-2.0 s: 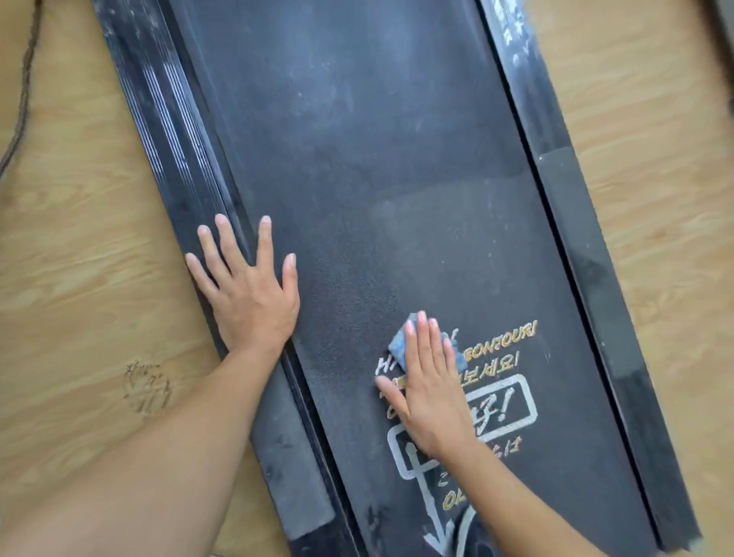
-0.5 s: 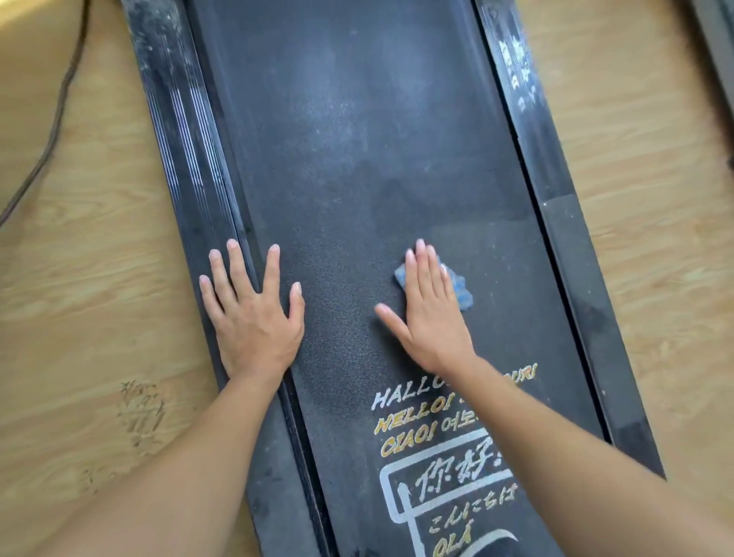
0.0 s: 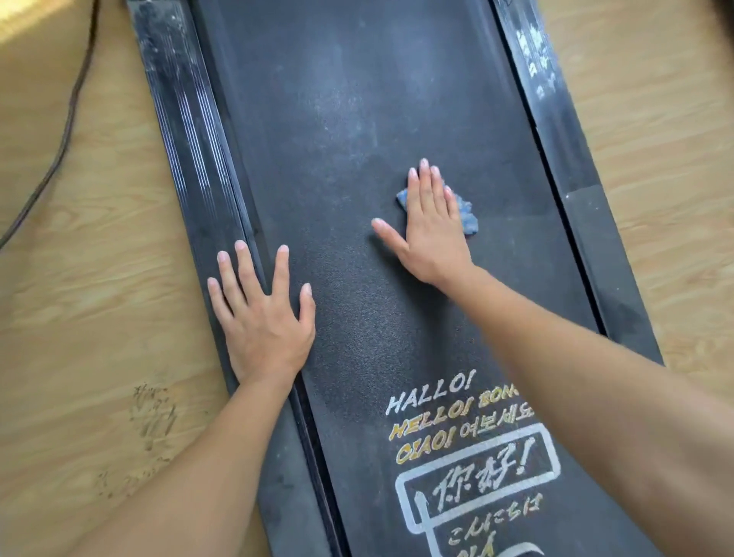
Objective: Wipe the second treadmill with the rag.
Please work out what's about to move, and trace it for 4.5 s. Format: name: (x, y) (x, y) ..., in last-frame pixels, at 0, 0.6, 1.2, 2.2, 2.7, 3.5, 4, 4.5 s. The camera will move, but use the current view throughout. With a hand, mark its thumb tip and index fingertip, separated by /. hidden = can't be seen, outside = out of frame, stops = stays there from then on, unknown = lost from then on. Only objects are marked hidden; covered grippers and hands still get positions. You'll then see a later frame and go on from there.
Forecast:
blue and gray striped rag: (438, 211) (483, 249) (524, 329) (526, 187) (580, 339) (484, 178) (499, 161) (484, 161)
left hand: (301, 284)/(275, 246) (306, 287)/(295, 247) (307, 288)/(293, 247) (309, 288)/(294, 249) (307, 287)/(293, 247) (311, 291)/(294, 251) (273, 297)/(236, 262) (273, 294)/(235, 258)
right hand: (379, 221)/(420, 176) (424, 254)/(466, 211) (461, 330)/(505, 286) (476, 193)/(511, 152) (524, 353)/(561, 305) (474, 166)/(487, 180) (575, 141)/(568, 124) (427, 161)/(470, 134)

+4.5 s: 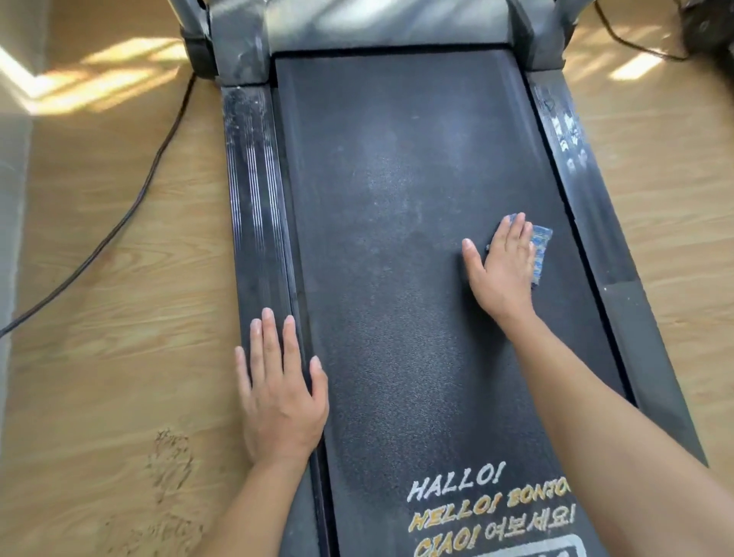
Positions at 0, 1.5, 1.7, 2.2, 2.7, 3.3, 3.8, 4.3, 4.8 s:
blue and gray striped rag: (523, 249) (364, 289) (553, 280) (366, 322) (576, 312) (552, 321) (543, 324) (349, 363) (571, 328)
left hand: (307, 357)/(277, 318) (291, 361)/(275, 320) (293, 360)/(276, 320) (287, 359)/(279, 318) (301, 359)/(279, 321) (309, 363)/(279, 320) (294, 364)/(279, 320) (300, 360)/(282, 321) (293, 373)/(312, 327)
right hand: (467, 243)/(509, 221) (343, 333)/(359, 271) (506, 291)/(545, 261) (324, 345)/(349, 297) (523, 314)/(573, 288) (500, 308)/(551, 292) (489, 310)/(544, 293) (326, 403)/(338, 347) (512, 326)/(563, 302)

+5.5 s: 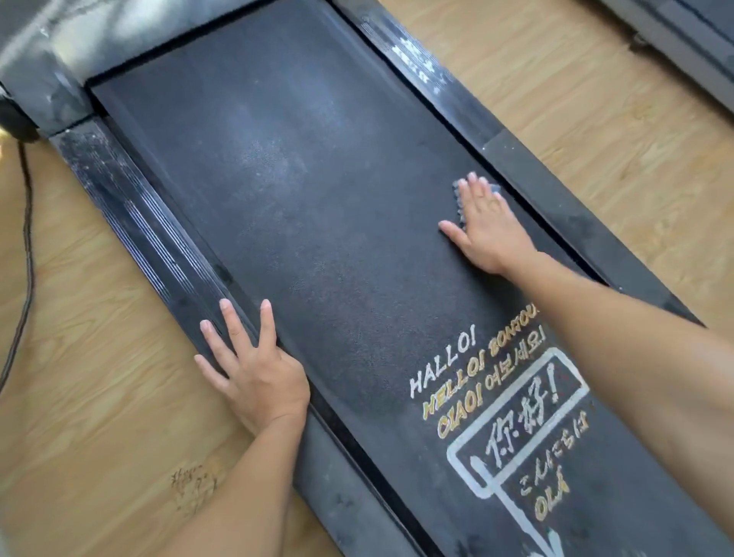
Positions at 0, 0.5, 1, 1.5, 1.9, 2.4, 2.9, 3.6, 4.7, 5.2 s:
blue and gray striped rag: (476, 201) (370, 302) (428, 273) (392, 332) (352, 413) (357, 414) (363, 410) (360, 547) (360, 505) (336, 484)
left hand: (263, 355)/(261, 306) (264, 351)/(263, 307) (267, 349)/(261, 305) (262, 412)/(238, 377) (336, 486)/(298, 472) (336, 486)/(297, 471) (333, 489)/(294, 474) (335, 526)/(322, 475) (323, 489)/(294, 473) (349, 508)/(296, 444)
right hand: (443, 222)/(464, 184) (333, 344)/(343, 287) (396, 307)/(409, 253) (361, 376)/(363, 310) (357, 454)/(318, 399) (362, 441)/(350, 395) (349, 390)/(342, 386) (397, 511)/(392, 535) (406, 520)/(386, 512) (373, 542)/(363, 491)

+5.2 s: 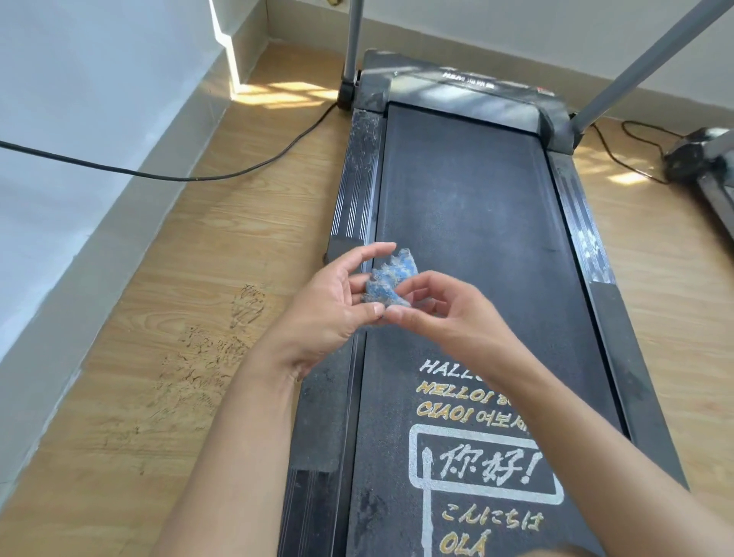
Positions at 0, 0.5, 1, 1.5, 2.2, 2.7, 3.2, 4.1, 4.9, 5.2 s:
blue and gray striped rag: (391, 281) (386, 300) (425, 320) (399, 340) (389, 304) (396, 299) (398, 308) (412, 319) (388, 309) (400, 346)
left hand: (376, 313)/(388, 252) (349, 318)/(365, 261) (391, 334)/(399, 325) (417, 311)/(423, 313) (376, 275)/(375, 281) (382, 274)/(351, 230) (372, 293)/(368, 294) (393, 293)/(374, 302) (356, 297)/(352, 295) (340, 393)/(331, 363)
right hand: (390, 312)/(398, 300) (426, 273)/(419, 288) (440, 251)/(433, 271) (440, 269)/(421, 282) (428, 296)/(425, 295) (437, 272)/(454, 267) (431, 283)/(434, 284) (435, 295)/(448, 295) (397, 313)/(404, 306) (411, 379)/(407, 362)

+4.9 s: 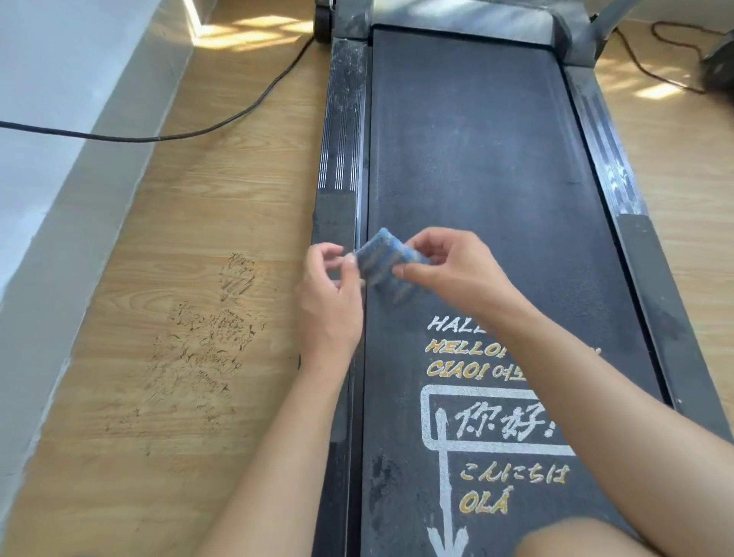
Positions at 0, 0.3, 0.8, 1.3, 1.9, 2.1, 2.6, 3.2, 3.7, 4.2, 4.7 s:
blue and gray striped rag: (384, 264) (404, 305) (396, 345) (392, 255) (428, 302) (433, 309) (467, 298) (497, 396) (534, 492) (527, 290) (570, 387)
left hand: (347, 255)/(343, 253) (341, 360)/(329, 330) (340, 358)/(331, 327) (332, 359)/(324, 331) (337, 358)/(327, 333) (353, 371)/(361, 329) (365, 374)/(367, 340) (390, 380)/(365, 336) (388, 385)/(364, 338) stops
right hand: (395, 268)/(403, 260) (418, 339)/(412, 321) (374, 381)/(379, 321) (369, 270)/(378, 233) (396, 324)/(420, 278) (396, 331)/(427, 284) (429, 315)/(463, 273) (452, 416)/(491, 361) (481, 526)/(521, 455) (483, 300)/(525, 269) (522, 400)/(567, 357)

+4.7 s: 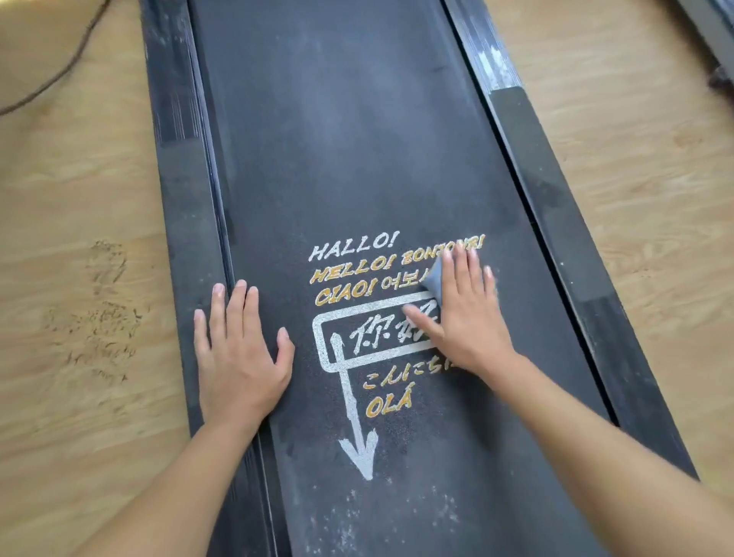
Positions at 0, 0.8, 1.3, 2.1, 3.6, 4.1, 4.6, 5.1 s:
blue and gray striped rag: (453, 279) (496, 249) (490, 224) (489, 233) (466, 206) (577, 399) (562, 389) (546, 378)
right hand: (408, 305)/(451, 252) (452, 261)/(499, 221) (464, 245)/(491, 196) (488, 285)/(502, 243) (458, 208)/(466, 207) (564, 422)/(567, 425) (476, 218)/(484, 218) (516, 397)/(531, 374)

